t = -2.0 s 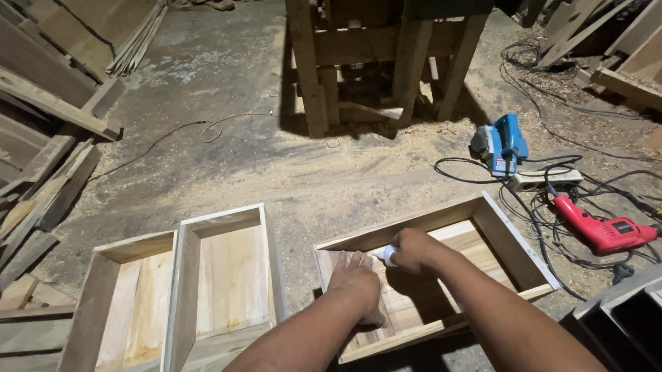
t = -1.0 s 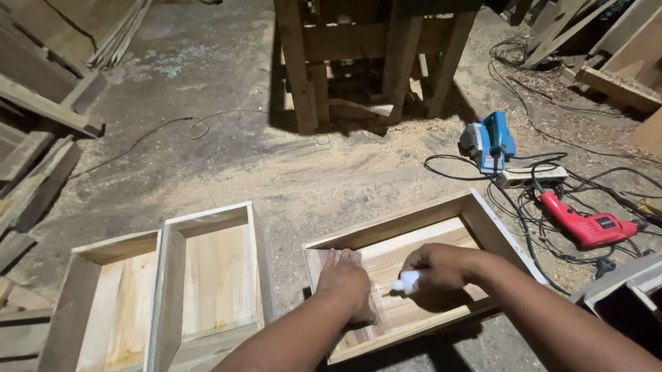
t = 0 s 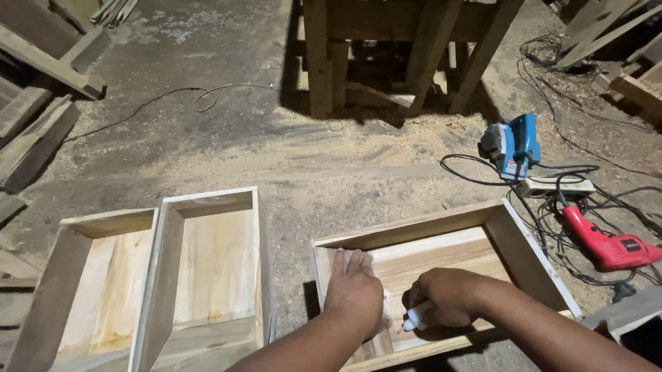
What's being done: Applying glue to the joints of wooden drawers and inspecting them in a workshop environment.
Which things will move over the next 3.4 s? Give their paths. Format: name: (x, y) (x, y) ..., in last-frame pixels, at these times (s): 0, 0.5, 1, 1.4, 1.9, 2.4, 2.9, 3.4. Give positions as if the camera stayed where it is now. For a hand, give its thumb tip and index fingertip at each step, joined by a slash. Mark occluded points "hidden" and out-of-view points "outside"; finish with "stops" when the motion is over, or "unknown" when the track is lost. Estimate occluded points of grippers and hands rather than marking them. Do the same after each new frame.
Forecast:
small white glue bottle: (419, 317) (419, 317) (418, 320) (419, 319) (420, 322) (420, 319) (428, 315) (478, 312)
left hand: (382, 323)/(360, 302) (381, 323)/(357, 297) (379, 325)/(355, 302) (379, 326)/(354, 306) (382, 328)/(358, 298) (381, 328)/(358, 305) (382, 328)/(361, 300) (385, 331)/(367, 265)
right hand: (424, 326)/(417, 318) (428, 326)/(419, 319) (432, 322)/(420, 324) (432, 323)/(419, 325) (431, 326)/(418, 327) (425, 330)/(424, 331) (439, 326)/(431, 322) (493, 329)/(470, 316)

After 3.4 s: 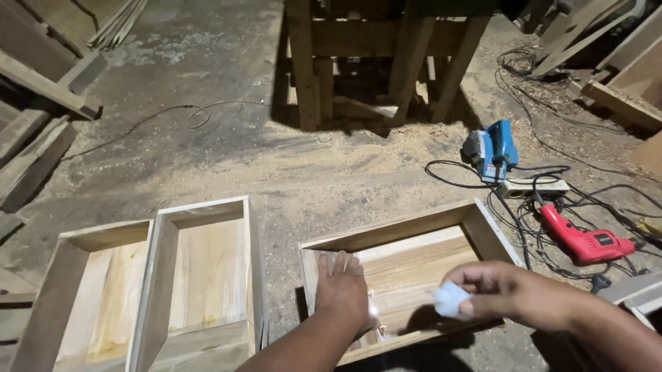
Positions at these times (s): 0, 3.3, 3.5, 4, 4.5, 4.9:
small white glue bottle: (450, 300) hidden hidden hidden outside outside
left hand: (371, 326)/(352, 265) (377, 323)/(353, 272) (385, 317)/(358, 277) (353, 322)/(352, 268) (352, 309)/(352, 291) (374, 340)/(373, 322)

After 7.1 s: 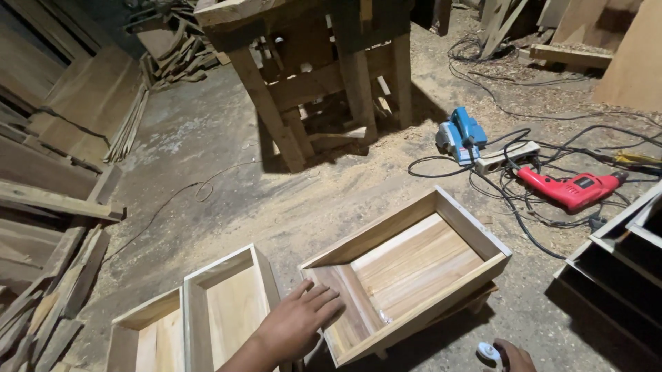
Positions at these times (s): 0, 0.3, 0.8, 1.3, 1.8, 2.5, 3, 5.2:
wooden drawer with slanted end panel: (407, 272) (407, 272) (407, 272) (407, 272) (407, 272) (407, 272) (392, 264) (387, 235)
left hand: (313, 326)/(340, 302) (343, 316)/(341, 310) (338, 330)/(358, 306) (296, 314)/(307, 314) (260, 247)/(271, 257) (263, 263)/(254, 278) (279, 281)/(274, 272) (354, 337)/(361, 328)
right hand: (486, 360)/(495, 340) (488, 363)/(495, 340) (481, 367)/(498, 340) (523, 358)/(520, 330) (368, 313)/(366, 276) (302, 300)/(324, 273) (443, 259)/(484, 265) (453, 267)/(463, 253)

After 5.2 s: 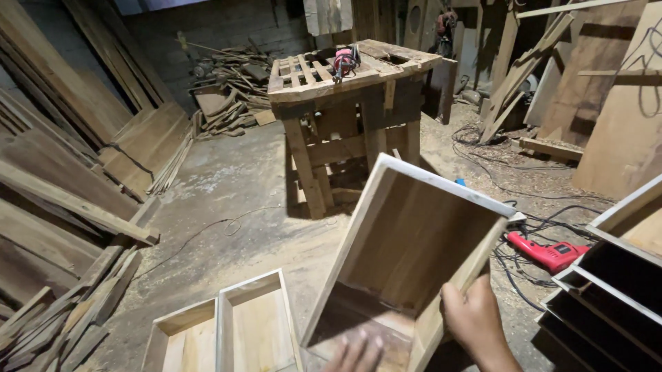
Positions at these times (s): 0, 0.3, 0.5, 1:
wooden drawer with slanted end panel: (403, 269) (393, 287) (375, 295) (332, 302)
right hand: (452, 290)/(459, 284) (444, 282)/(450, 252) (427, 285)/(437, 256) (377, 291)/(373, 291)

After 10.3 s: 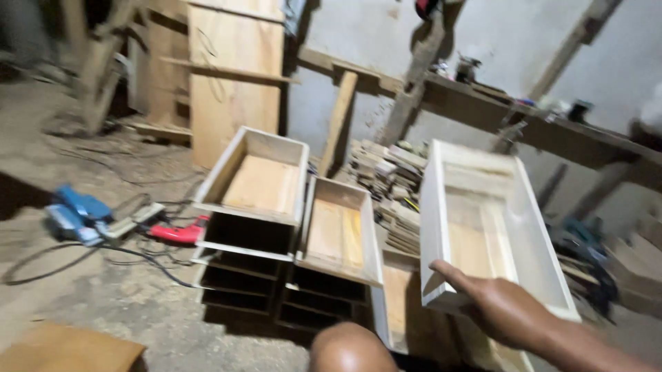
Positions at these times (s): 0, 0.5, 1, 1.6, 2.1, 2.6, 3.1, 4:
pale wooden drawer with whitish edges: (488, 229) (126, 250) outside outside outside outside outside outside
right hand: (473, 312)/(433, 266) (237, 342)/(210, 353) unknown

